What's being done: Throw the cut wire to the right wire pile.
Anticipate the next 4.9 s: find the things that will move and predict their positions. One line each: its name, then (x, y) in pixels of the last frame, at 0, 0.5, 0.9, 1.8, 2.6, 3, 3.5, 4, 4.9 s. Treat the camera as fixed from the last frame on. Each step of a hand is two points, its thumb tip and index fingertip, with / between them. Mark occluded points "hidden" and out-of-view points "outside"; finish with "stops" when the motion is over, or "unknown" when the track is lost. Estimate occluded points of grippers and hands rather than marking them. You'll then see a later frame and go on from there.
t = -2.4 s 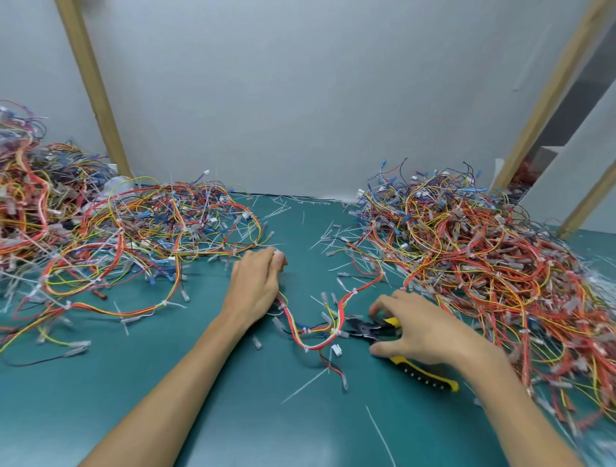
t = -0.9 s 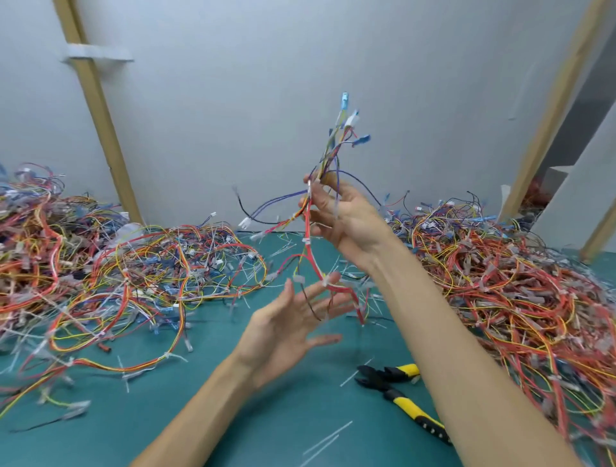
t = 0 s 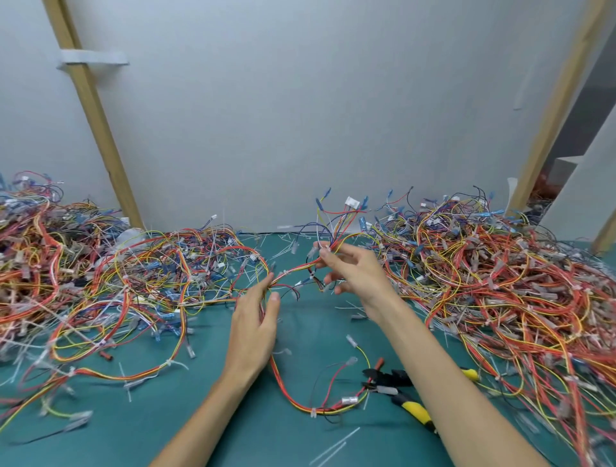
red and yellow wire bundle: (270, 303) (282, 318) (296, 319) (295, 307) (313, 258) (310, 255) (302, 241) (284, 242) (273, 241)
left hand: (274, 295)/(274, 274) (274, 289)/(289, 286) (286, 297)/(296, 288) (264, 280)/(296, 282) (261, 279)/(292, 273) (253, 276)/(286, 272) (275, 296)/(287, 275) (275, 295)/(290, 289) (265, 287)/(287, 278)
right hand: (320, 250)/(315, 247) (354, 227)/(327, 237) (377, 224)/(337, 230) (389, 221)/(347, 225) (421, 229)/(396, 232) (419, 228)/(395, 232) (412, 222)/(379, 222) (396, 222)/(359, 222) (391, 225)/(356, 222)

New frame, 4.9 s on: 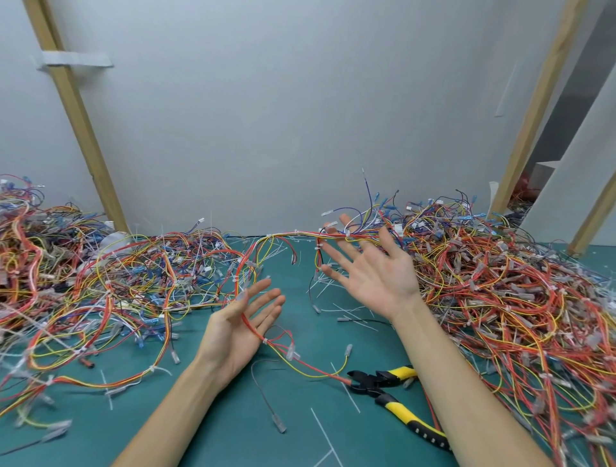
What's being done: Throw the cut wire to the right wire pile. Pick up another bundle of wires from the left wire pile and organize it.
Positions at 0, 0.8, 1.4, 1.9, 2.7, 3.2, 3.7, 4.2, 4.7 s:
red and yellow wire bundle: (256, 246) (343, 201) (449, 278) (444, 274) stops
red and yellow wire bundle with zip ties: (164, 350) (164, 350) (164, 350) (164, 350) (164, 350) (164, 350) (164, 333) (175, 231) (267, 283)
left hand: (250, 291)/(272, 282) (329, 288)/(336, 253) (420, 348)/(436, 306) (282, 338)/(294, 326) (268, 334)/(282, 328) (175, 272)/(147, 256) (190, 276)/(172, 274) (215, 170)/(231, 161) (282, 214)/(293, 204)
right hand: (375, 228)/(342, 226) (400, 171)/(391, 166) (437, 255)/(435, 231) (384, 223)/(375, 215) (288, 325)/(279, 309) (289, 323)/(279, 310) (290, 321)/(279, 308) (291, 323)/(279, 310) (319, 292)/(299, 299)

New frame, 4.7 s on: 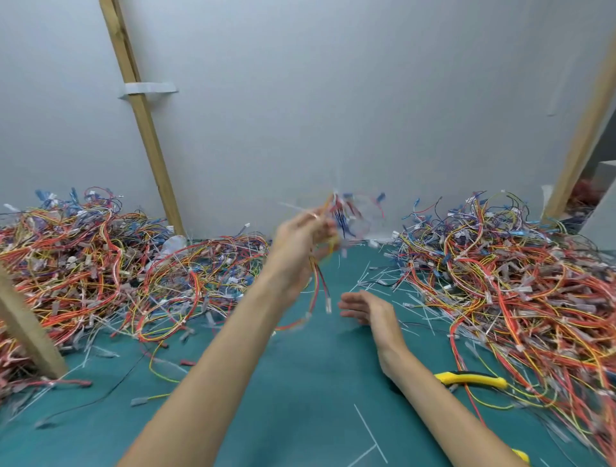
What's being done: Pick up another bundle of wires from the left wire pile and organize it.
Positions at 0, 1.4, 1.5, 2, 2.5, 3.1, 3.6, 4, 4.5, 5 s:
red and yellow wire bundle with zip ties: (316, 284) (341, 327) (339, 324) (347, 335) (408, 318) (410, 290) (425, 314) (423, 312) (444, 308) (408, 314)
left hand: (328, 220)/(338, 211) (325, 329)/(323, 332) (307, 336)/(305, 331) (304, 301)/(317, 304) (327, 311)/(315, 277) (322, 311)/(298, 263) (341, 317)/(346, 316) (340, 336)/(367, 308) (367, 346)/(377, 306) (340, 360)/(384, 342)
right hand: (360, 295)/(341, 301) (399, 279)/(404, 263) (404, 277)/(418, 259) (408, 270)/(426, 253) (426, 213)/(436, 181) (443, 181)/(434, 153) (404, 224)/(410, 201) (415, 221)/(422, 199) (426, 215)/(430, 196) (387, 240)/(381, 217)

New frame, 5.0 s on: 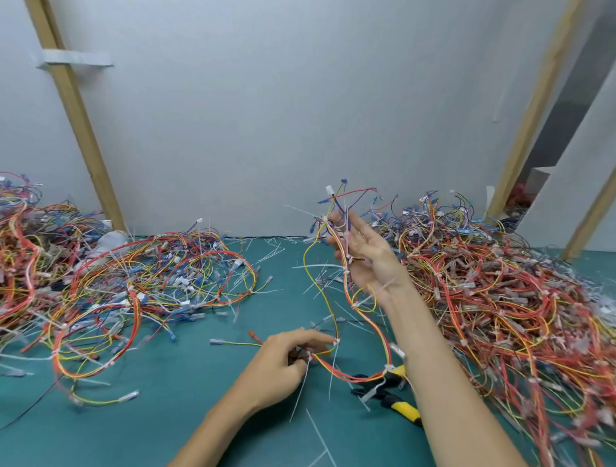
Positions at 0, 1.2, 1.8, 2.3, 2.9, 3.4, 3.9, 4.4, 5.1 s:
red and yellow wire bundle with zip ties: (361, 313) (336, 322) (318, 326) (315, 327) (315, 332) (353, 318) (338, 331) (343, 306) (336, 309)
left hand: (292, 363)/(337, 343) (281, 293)/(321, 300) (285, 296)/(321, 300) (293, 301)/(323, 301) (305, 309)/(318, 304) (327, 276)/(324, 277) (328, 289)/(322, 271) (284, 305)/(298, 314) (329, 352)/(334, 357)
right hand: (342, 238)/(336, 214) (322, 246)/(322, 220) (312, 255)/(310, 229) (316, 253)/(311, 234) (323, 245)/(310, 264) (327, 253)/(342, 278) (318, 276)/(316, 287) (345, 240)/(336, 242) (352, 233)/(344, 232)

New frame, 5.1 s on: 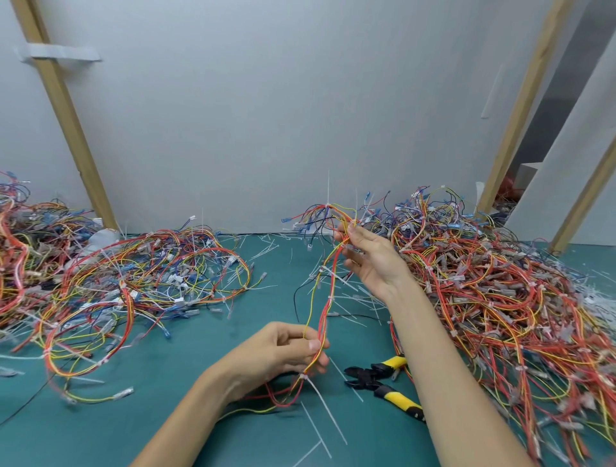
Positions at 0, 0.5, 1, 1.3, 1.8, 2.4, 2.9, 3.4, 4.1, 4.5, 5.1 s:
red and yellow wire bundle with zip ties: (329, 303) (332, 309) (326, 317) (322, 319) (305, 301) (317, 307) (312, 323) (321, 338) (321, 333) (324, 336) (311, 327)
left hand: (323, 345)/(328, 350) (336, 367)/(332, 363) (333, 356)/(332, 357) (315, 325)/(336, 346) (300, 314)/(327, 337) (319, 332)/(332, 340) (302, 376)/(304, 370) (318, 413)/(318, 441) (308, 449)/(312, 439) (314, 463)/(312, 457) (318, 428)/(314, 441)
right hand: (344, 228)/(337, 227) (329, 244)/(327, 239) (338, 246)/(336, 240) (342, 241)/(340, 235) (363, 231)/(364, 226) (359, 234)/(359, 227) (355, 233)/(354, 227) (336, 238)/(336, 233) (342, 236)/(340, 230) (337, 238)/(336, 233) (335, 239)/(334, 233)

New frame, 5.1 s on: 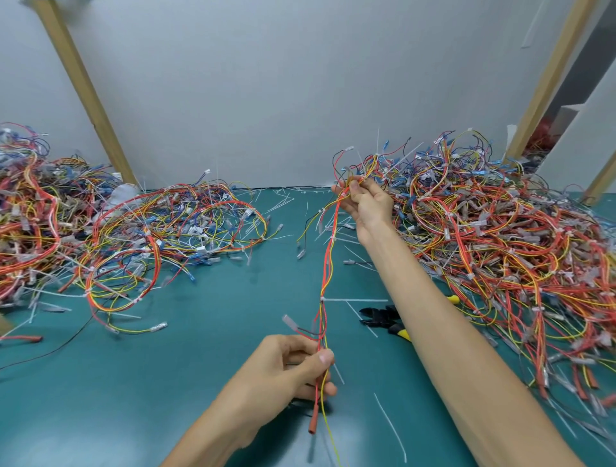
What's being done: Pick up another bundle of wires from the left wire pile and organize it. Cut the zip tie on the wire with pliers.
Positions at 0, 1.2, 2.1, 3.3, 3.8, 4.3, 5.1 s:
red and yellow wire bundle with zip ties: (327, 270) (345, 267) (345, 307) (280, 335) (281, 330) (280, 334) (280, 337)
yellow and black pliers: (393, 323) (393, 323) (393, 323) (393, 323) (393, 323) (393, 323) (367, 240)
left hand: (335, 353)/(331, 365) (255, 299)/(259, 270) (324, 226)/(336, 228) (309, 260)/(311, 238) (308, 253)/(304, 243) stops
right hand: (352, 186)/(350, 180) (346, 190)/(335, 181) (331, 275)/(330, 288) (308, 306)/(295, 296) (341, 278)/(353, 285) (394, 365)/(378, 280) (371, 236)/(359, 235)

